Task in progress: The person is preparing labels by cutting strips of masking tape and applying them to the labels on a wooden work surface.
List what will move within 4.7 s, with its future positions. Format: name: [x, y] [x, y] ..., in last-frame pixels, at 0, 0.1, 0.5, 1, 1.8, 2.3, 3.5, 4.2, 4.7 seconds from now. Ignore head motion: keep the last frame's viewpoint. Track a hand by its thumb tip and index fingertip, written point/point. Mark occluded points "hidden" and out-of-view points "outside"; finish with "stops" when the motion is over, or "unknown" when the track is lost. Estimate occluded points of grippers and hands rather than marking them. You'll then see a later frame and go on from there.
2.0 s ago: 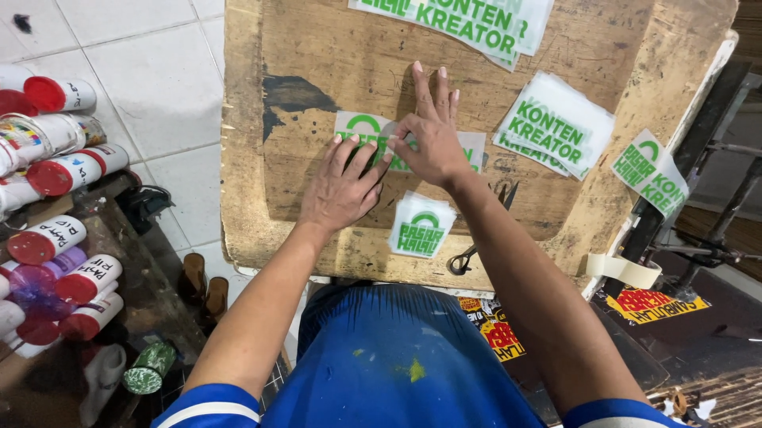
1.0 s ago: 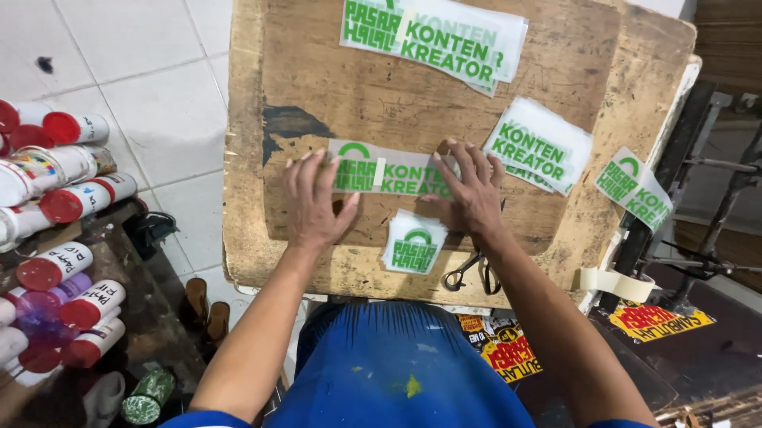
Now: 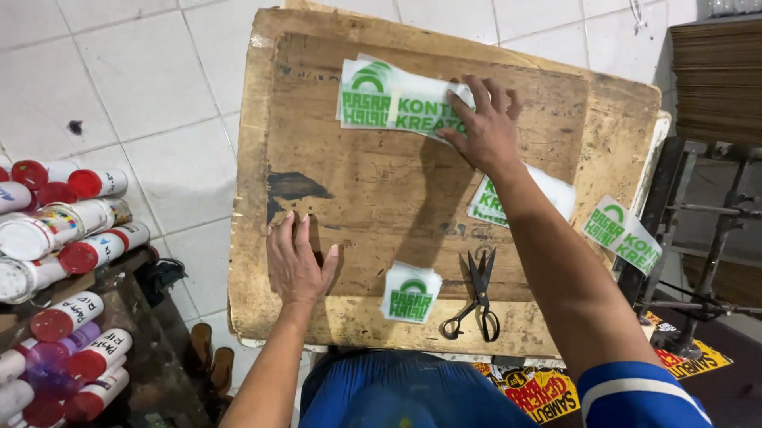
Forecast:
taped Pasar Halal Konten Kreator label: [413, 101] [415, 104] [420, 116] stops
Pasar Halal logo label: [411, 294] [411, 294] [411, 294] [414, 296] [380, 248] [340, 216] [346, 219] stops
Konten Kreator text label: [536, 194] [536, 194] [536, 194] [525, 197] [487, 229] [417, 229] stops
left hand: [335, 244]/[305, 217] [336, 244]/[307, 217] [369, 284]/[369, 262] [416, 311]/[409, 285] [373, 268]/[369, 246] [346, 238]/[341, 216] [359, 269]/[359, 234] [359, 270]/[363, 240] [358, 270]/[364, 241]
right hand: [438, 135]/[449, 95] [438, 137]/[463, 83] [517, 303]/[524, 287] [547, 214]/[566, 194] [523, 241]/[516, 232] [429, 250]/[433, 229] [395, 277]/[399, 239] stops

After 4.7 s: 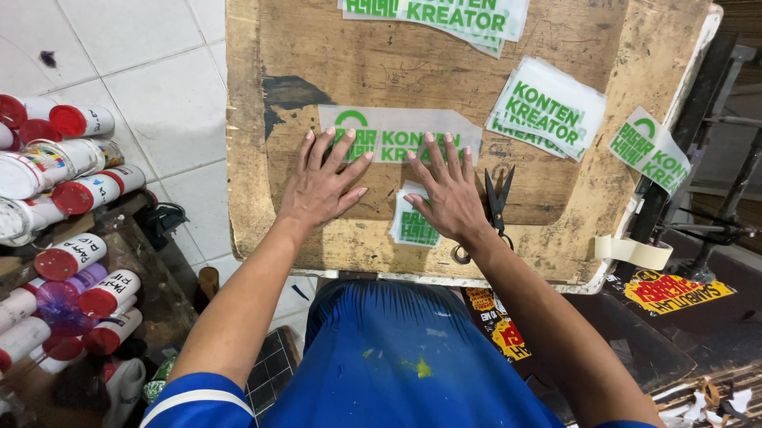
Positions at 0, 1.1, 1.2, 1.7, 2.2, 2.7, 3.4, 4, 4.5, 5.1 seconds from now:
right hand: [405, 194]/[408, 153] [404, 194]/[408, 152] [403, 195]/[408, 152] [404, 195]/[407, 153] [383, 162]/[384, 125] [380, 163]/[380, 122] [376, 164]/[381, 123] [377, 163]/[381, 122] [387, 159]/[381, 122] [386, 159]/[379, 123]

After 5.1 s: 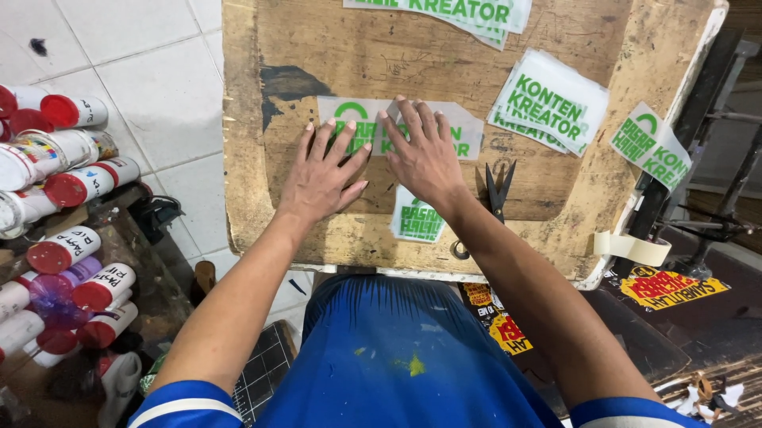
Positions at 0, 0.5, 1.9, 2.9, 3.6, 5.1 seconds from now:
black scissors: [495, 210] [495, 210] [447, 188] [584, 317] [589, 303] [590, 287]
left hand: [365, 179]/[369, 145] [369, 169]/[365, 138] [639, 234]/[635, 219] [616, 257]/[602, 237] [600, 252]/[593, 247] [590, 249]/[583, 245]
right hand: [388, 153]/[383, 116] [391, 151]/[392, 117] [453, 231]/[455, 228] [601, 344]/[593, 332] [593, 327]/[583, 334] [608, 299]/[590, 313]

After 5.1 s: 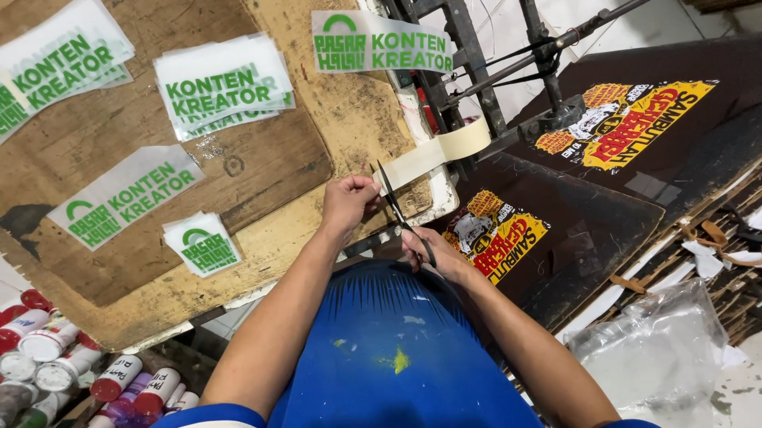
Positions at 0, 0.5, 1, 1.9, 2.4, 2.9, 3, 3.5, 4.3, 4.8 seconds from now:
Pasar Halal logo label: [87, 220] [87, 220] [87, 220] [87, 220] [87, 220] [87, 220] [87, 220] [87, 220] [87, 220] [74, 232]
black scissors: [402, 221] [400, 222] [396, 228] [308, 200] stops
small masking tape strip: hidden [377, 183] [356, 198] [133, 283] [103, 248] [76, 216] [77, 214] [78, 213] [82, 210] [73, 224]
left hand: [378, 185]/[375, 183] [380, 188]/[376, 187] [359, 203]/[356, 200] [119, 303]/[133, 290] [66, 269]/[47, 256] [100, 247]/[60, 234] [108, 246]/[66, 232] [102, 246]/[66, 226] [112, 244]/[75, 221] [64, 255]/[24, 242]
right hand: [401, 231]/[406, 251] [400, 235]/[410, 256] [377, 244]/[400, 253] [139, 278]/[132, 272] [67, 212]/[70, 202] [66, 203]/[75, 205] [67, 203]/[77, 206] [70, 204]/[78, 206] [88, 181]/[85, 164] [123, 218]/[93, 172]

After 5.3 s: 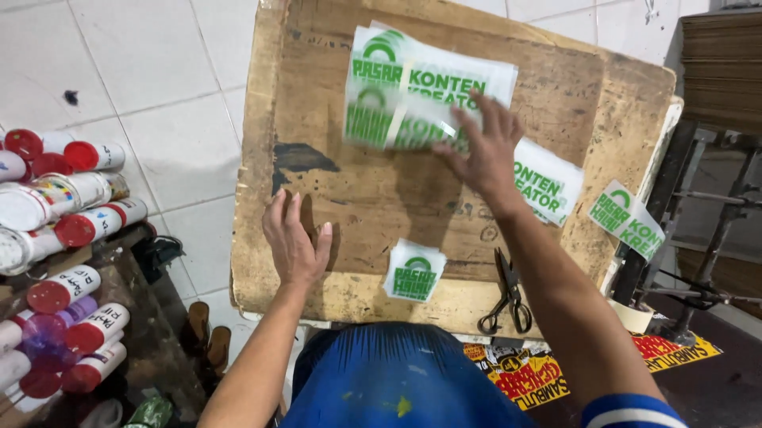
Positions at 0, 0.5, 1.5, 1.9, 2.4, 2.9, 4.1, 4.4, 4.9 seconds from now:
Pasar Halal logo label: [370, 117] [379, 65] [377, 79] stops
Konten Kreator text label: [438, 125] [452, 81] [459, 90] stops
Pasar Halal logo label: [414, 271] [414, 271] [414, 271] [415, 274] [420, 271] [411, 270] [355, 192] [350, 192] [348, 191]
Konten Kreator text label: [542, 182] [542, 182] [542, 182] [532, 178] [538, 216] [480, 214] [424, 213] [423, 209] [422, 205]
small masking tape strip: [396, 122] [405, 80] stops
left hand: [328, 226]/[299, 194] [332, 219]/[304, 192] [404, 296]/[408, 268] [413, 292]/[414, 265] [420, 290]/[421, 273] [401, 280]/[401, 261] [371, 234]/[368, 207] [359, 246]/[362, 213] [359, 245]/[360, 211]
right hand: [429, 145]/[450, 104] [446, 106]/[464, 52] [543, 247]/[563, 228] [544, 197]/[561, 181] [554, 239]/[561, 222] [506, 235]/[507, 221] [420, 248]/[423, 216] [402, 263]/[406, 222] [412, 259]/[407, 221]

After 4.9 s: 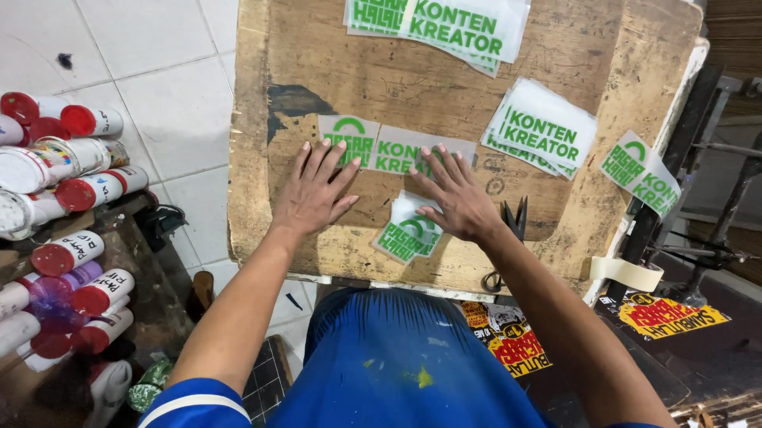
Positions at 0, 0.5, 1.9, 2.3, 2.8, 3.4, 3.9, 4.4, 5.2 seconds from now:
right hand: [415, 211]/[409, 171] [417, 208]/[410, 168] [415, 205]/[410, 166] [416, 206]/[409, 166] [416, 207]/[409, 167] [415, 206]/[409, 167] [415, 207]/[408, 167] [413, 198]/[415, 165] [395, 157]/[378, 133]

